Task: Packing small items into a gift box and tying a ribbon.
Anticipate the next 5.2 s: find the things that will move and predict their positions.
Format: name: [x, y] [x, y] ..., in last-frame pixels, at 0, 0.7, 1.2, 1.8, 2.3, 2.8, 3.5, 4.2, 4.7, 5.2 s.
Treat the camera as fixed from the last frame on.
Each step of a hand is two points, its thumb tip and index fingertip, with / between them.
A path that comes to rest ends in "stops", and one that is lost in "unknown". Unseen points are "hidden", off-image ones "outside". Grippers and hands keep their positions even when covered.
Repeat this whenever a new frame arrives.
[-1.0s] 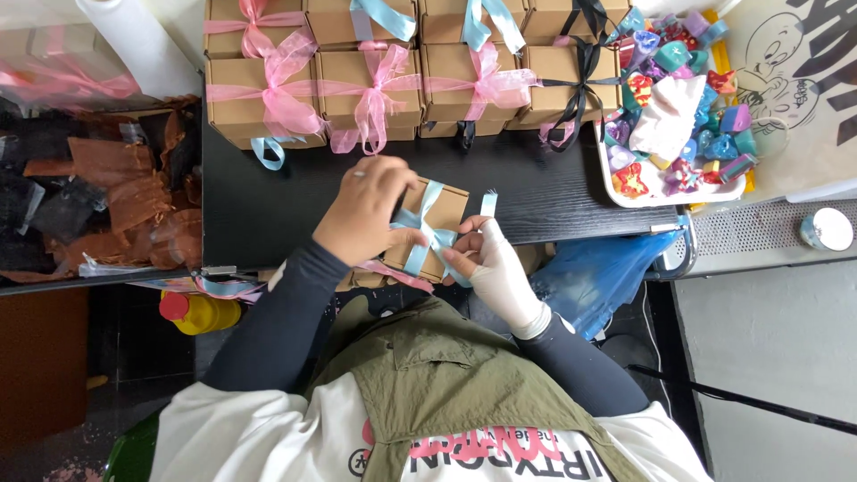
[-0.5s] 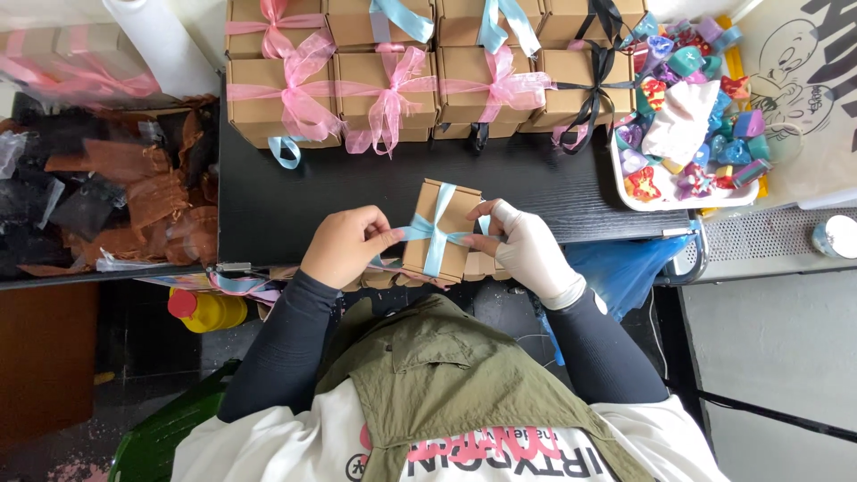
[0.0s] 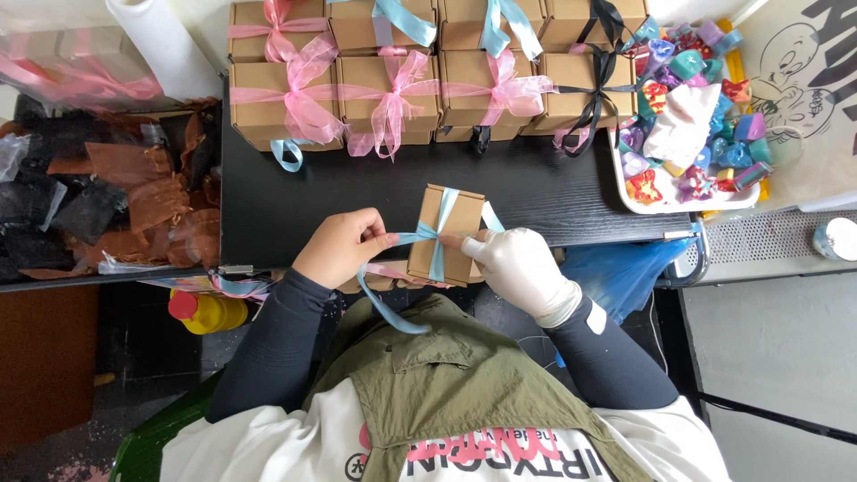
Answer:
light blue satin ribbon: [433, 234] [428, 236] [440, 236] [441, 239] [451, 245] [455, 247] [449, 244] [452, 239] [456, 234] [454, 231]
left hand: [395, 239]/[376, 243] [390, 261]/[390, 280] [430, 240]/[443, 220] [436, 228]/[428, 217] [439, 230]/[428, 204] [444, 248]/[473, 231] [441, 238]/[449, 231] [450, 237]/[439, 216] [423, 236]/[403, 213] [407, 233]/[384, 221]
right hand: [481, 254]/[447, 234] [478, 253]/[449, 238] [477, 250]/[455, 235] [484, 245]/[470, 234] [491, 240]/[505, 242] [469, 206]/[454, 212] [465, 255]/[472, 247] [458, 253]/[460, 226] [485, 231]/[492, 232] [493, 229]/[507, 218]

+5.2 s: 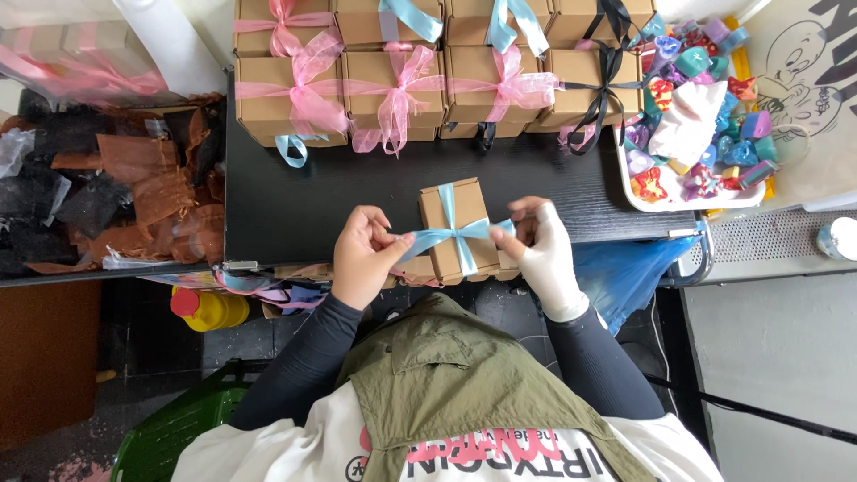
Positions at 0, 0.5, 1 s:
left hand: [409, 235]/[386, 223] [415, 243]/[401, 232] [415, 241]/[401, 229]
right hand: [494, 232]/[508, 220] [489, 264]/[499, 236] [497, 257]/[502, 229]

